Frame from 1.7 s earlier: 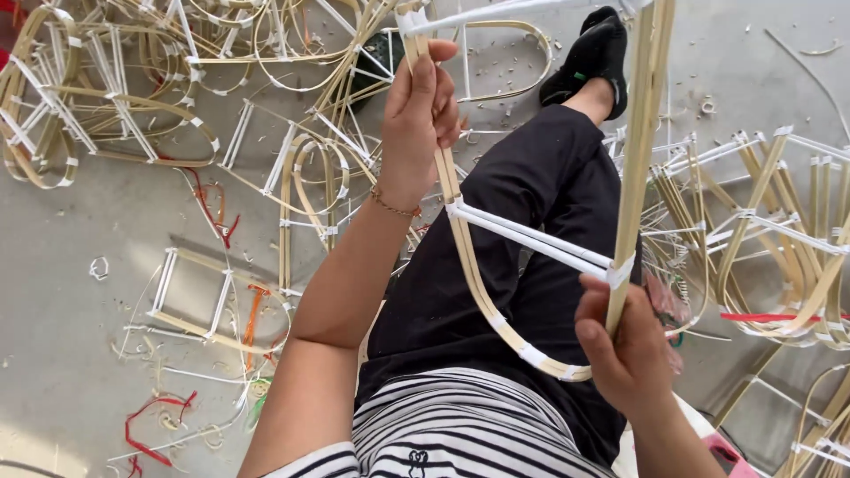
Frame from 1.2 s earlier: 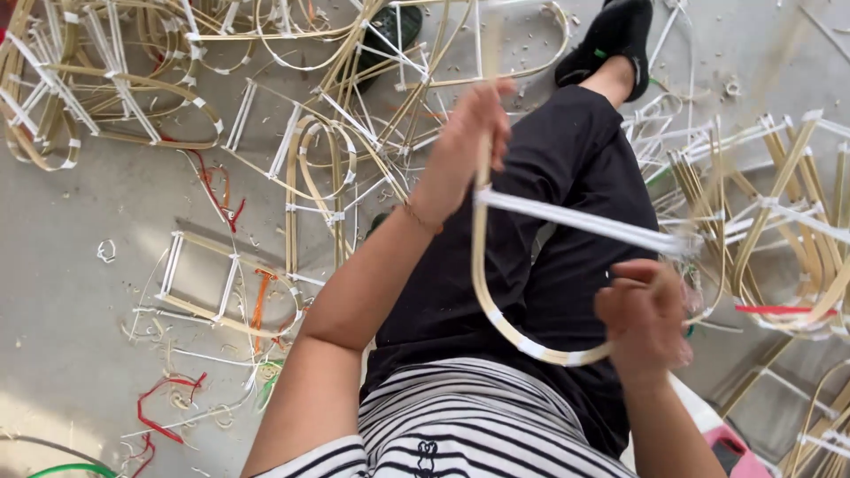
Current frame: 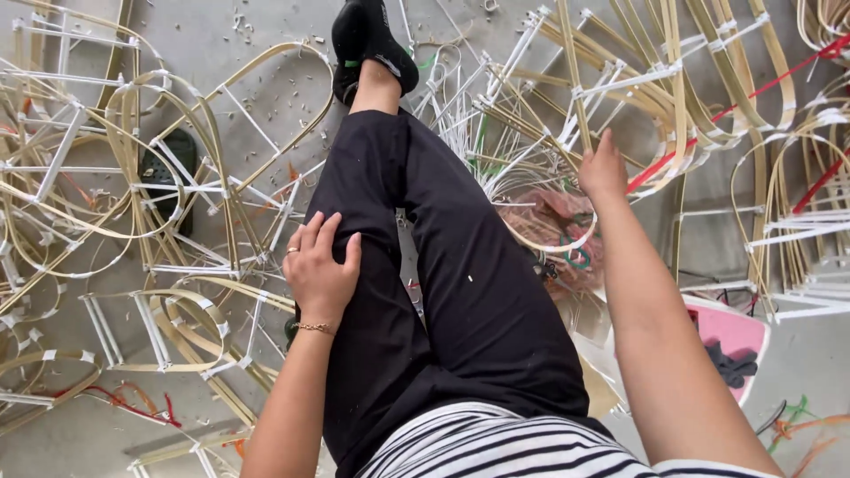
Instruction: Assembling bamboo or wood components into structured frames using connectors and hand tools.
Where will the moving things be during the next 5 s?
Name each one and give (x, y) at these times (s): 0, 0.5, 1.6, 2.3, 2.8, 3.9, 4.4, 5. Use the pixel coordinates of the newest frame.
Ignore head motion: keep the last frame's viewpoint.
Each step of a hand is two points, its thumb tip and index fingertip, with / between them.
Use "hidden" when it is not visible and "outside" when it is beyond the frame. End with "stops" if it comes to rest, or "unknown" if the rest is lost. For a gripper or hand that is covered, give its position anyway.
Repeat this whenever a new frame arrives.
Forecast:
U-shaped bamboo frame with white crossbars: (624, 77) (594, 59) (405, 234) (420, 231) (415, 242) (387, 245) (452, 276) (458, 291)
left hand: (356, 238)/(335, 217) (355, 238)/(329, 216) (329, 265)/(322, 237) (333, 295)/(338, 262) (359, 328)/(382, 324) (404, 313)/(397, 315) (508, 383)/(479, 344) (344, 240)/(319, 189)
right hand: (584, 153)/(602, 134) (679, 144)/(654, 164) (497, 283)/(482, 235) (504, 267)/(488, 218) (511, 259)/(503, 212) (421, 319)/(424, 304) (572, 205)/(535, 182) (534, 256)/(528, 223)

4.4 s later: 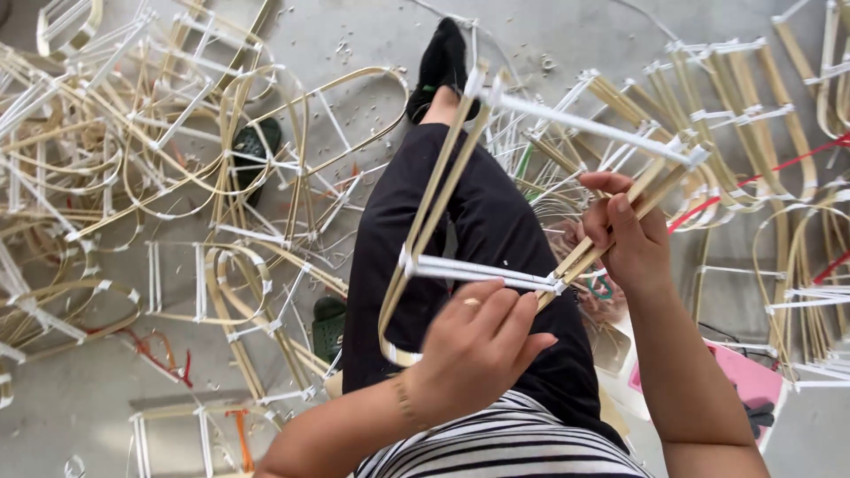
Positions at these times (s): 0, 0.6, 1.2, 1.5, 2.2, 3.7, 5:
U-shaped bamboo frame with white crossbars: (505, 239) (509, 251) (482, 278) (479, 281) (352, 313) (415, 442) (408, 440)
red-handled pruning shears: hidden hidden hidden hidden (584, 297) (609, 299) (517, 281)
left hand: (542, 334)/(524, 286) (427, 181)/(420, 133) (384, 178)/(391, 138) (371, 150)/(377, 132) (404, 212)/(420, 218) (470, 291)/(490, 279) (460, 293)/(477, 287)
right hand: (621, 197)/(589, 180) (580, 238)/(578, 213) (541, 307)/(557, 260) (529, 327)/(545, 272) (596, 329)/(608, 316) (611, 349)/(596, 320) (523, 318)/(522, 304)

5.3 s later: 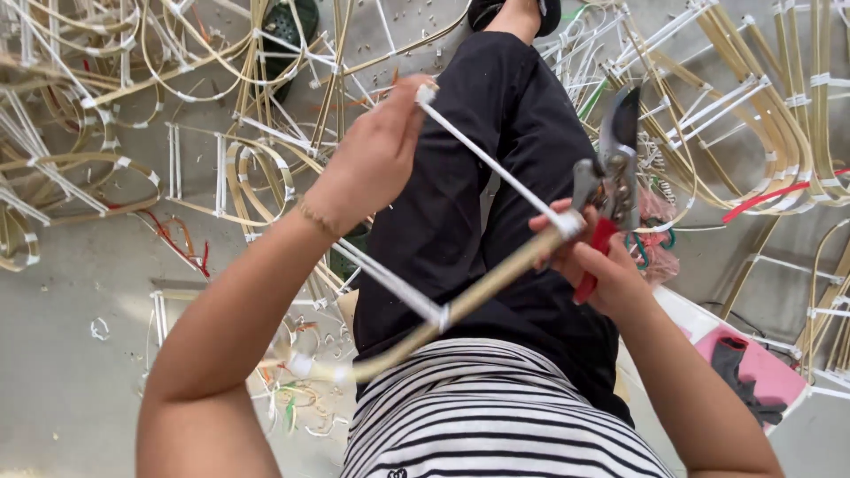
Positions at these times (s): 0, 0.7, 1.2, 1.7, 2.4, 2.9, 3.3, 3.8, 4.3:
U-shaped bamboo frame with white crossbars: (405, 266) (432, 365) (429, 382) (423, 381) (459, 309) (538, 174) (517, 170) (378, 126) (230, 78)
U-shaped bamboo frame with white crossbars: hidden hidden hidden hidden hidden hidden hidden (759, 202) (780, 185)
red-handled pruning shears: (608, 193) (613, 235) (577, 287) (573, 282) (619, 224) (653, 268) hidden hidden hidden
left hand: (425, 126)/(432, 90) (535, 247)/(544, 254) (516, 244)/(533, 238) (513, 247)/(529, 242) (511, 151)/(521, 153) (438, 238)/(416, 189) (433, 231)/(423, 223) (343, 172)/(298, 151) (543, 202)/(531, 164)
right hand: (568, 249)/(559, 207) (599, 304)/(584, 251) (584, 347)/(576, 271) (583, 338)/(572, 266) (601, 272)/(597, 238) (634, 283)/(652, 250) (638, 226)/(650, 197) unknown

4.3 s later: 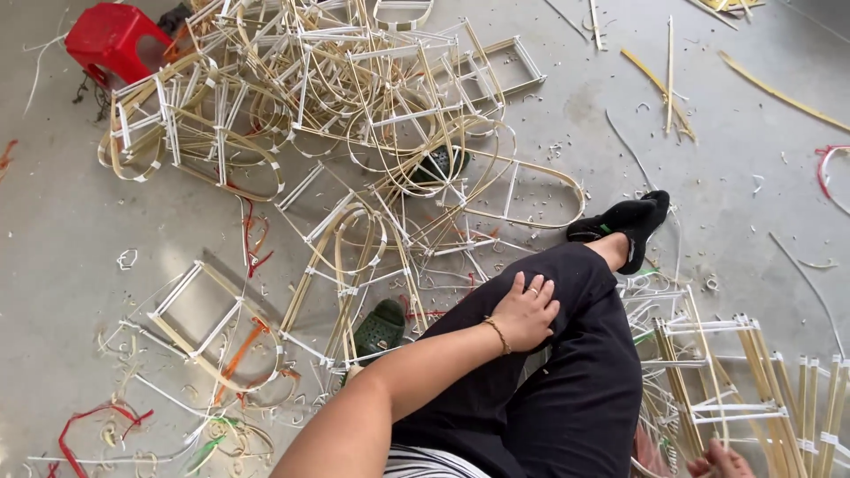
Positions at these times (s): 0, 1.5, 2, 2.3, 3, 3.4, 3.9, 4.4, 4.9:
U-shaped bamboo frame with white crossbars: (730, 409) (657, 336) (654, 332) (658, 331) (671, 329) (682, 309) (703, 271) (757, 271) (803, 350)
left hand: (548, 336)/(552, 302) (546, 330)/(548, 311) (543, 330)/(547, 310) (544, 330)/(548, 310) (545, 322)/(549, 310) (553, 314)/(562, 292) (553, 297)/(560, 288) (554, 302)/(568, 282) (582, 363)/(619, 315)
right hand: (713, 437)/(708, 455) (641, 389)/(625, 378) (638, 386)/(623, 376) (639, 384)/(626, 374) (649, 383)/(633, 380) (651, 383)/(635, 405) (620, 401)/(604, 420) (656, 412)/(637, 424) (668, 363)/(666, 345)

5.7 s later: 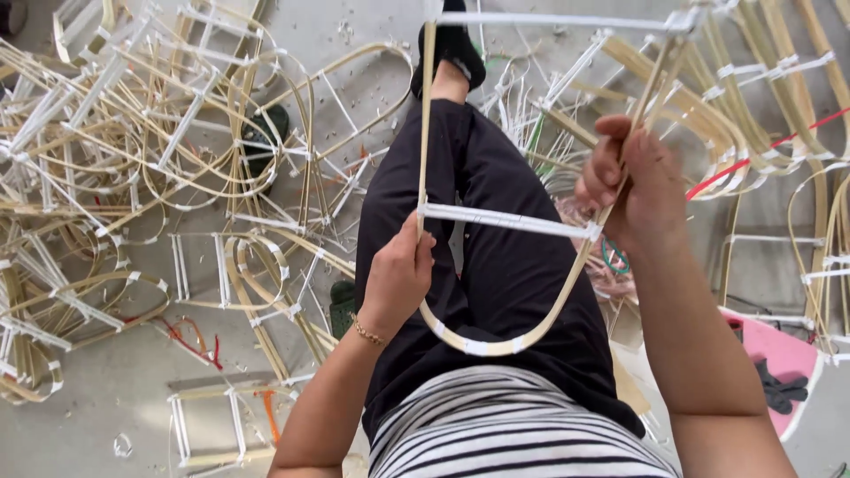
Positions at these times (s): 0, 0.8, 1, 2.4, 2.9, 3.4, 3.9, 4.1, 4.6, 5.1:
U-shaped bamboo frame with white crossbars: (515, 206) (509, 233) (502, 243) (500, 260) (395, 305) (404, 324) (412, 389) (418, 408) (421, 415) (416, 406)
red-handled pruning shears: hidden hidden hidden hidden (599, 235) (655, 181) (566, 233) (569, 247) (511, 271) (508, 267)
left hand: (429, 240)/(422, 209) (421, 161)/(419, 116) (409, 164)/(409, 122) (570, 123)/(596, 73) (429, 226)/(441, 220) (437, 222)/(454, 211) (450, 254)/(469, 237) (459, 259)/(477, 247) (471, 265)/(485, 256) (467, 261)/(480, 251)
right hand: (649, 133)/(603, 128) (633, 191)/(599, 187) (613, 223)/(588, 213) (557, 199)/(541, 169) (576, 267)/(588, 254) (658, 231)/(662, 205) (588, 292)/(581, 238) (593, 330)/(560, 289) (563, 348)/(529, 272) (536, 318)/(528, 292)

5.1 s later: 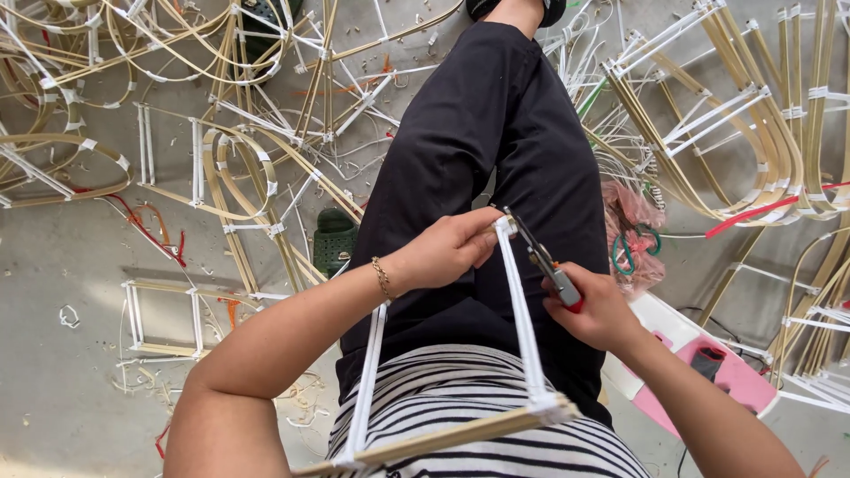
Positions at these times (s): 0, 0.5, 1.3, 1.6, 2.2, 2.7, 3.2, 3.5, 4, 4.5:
U-shaped bamboo frame with white crossbars: (405, 372) (388, 342) hidden hidden hidden hidden hidden hidden hidden hidden
U-shaped bamboo frame with white crossbars: hidden hidden (719, 102) (715, 127) (805, 94) (577, 143) (622, 109) (616, 159) (651, 111) (566, 125)
red-handled pruning shears: (547, 266) (674, 170) (605, 211) (609, 220) (609, 220) hidden hidden hidden hidden hidden
left hand: (497, 238)/(513, 229) (476, 201)/(495, 190) (464, 168)/(459, 118) (458, 160)/(454, 131) (486, 159)/(479, 125) (506, 153)/(515, 149) (475, 183)/(490, 139) (486, 276)/(504, 216) (474, 202)/(487, 158) (470, 178)/(488, 146)
right hand: (546, 308)/(545, 279) (620, 199)/(633, 168) (582, 227)/(596, 197) (662, 194)/(689, 177) outside/(836, 201) (611, 285)/(585, 260) (680, 210)/(680, 171) (645, 201)/(621, 185) (694, 196)/(702, 153) (618, 258)/(689, 182)

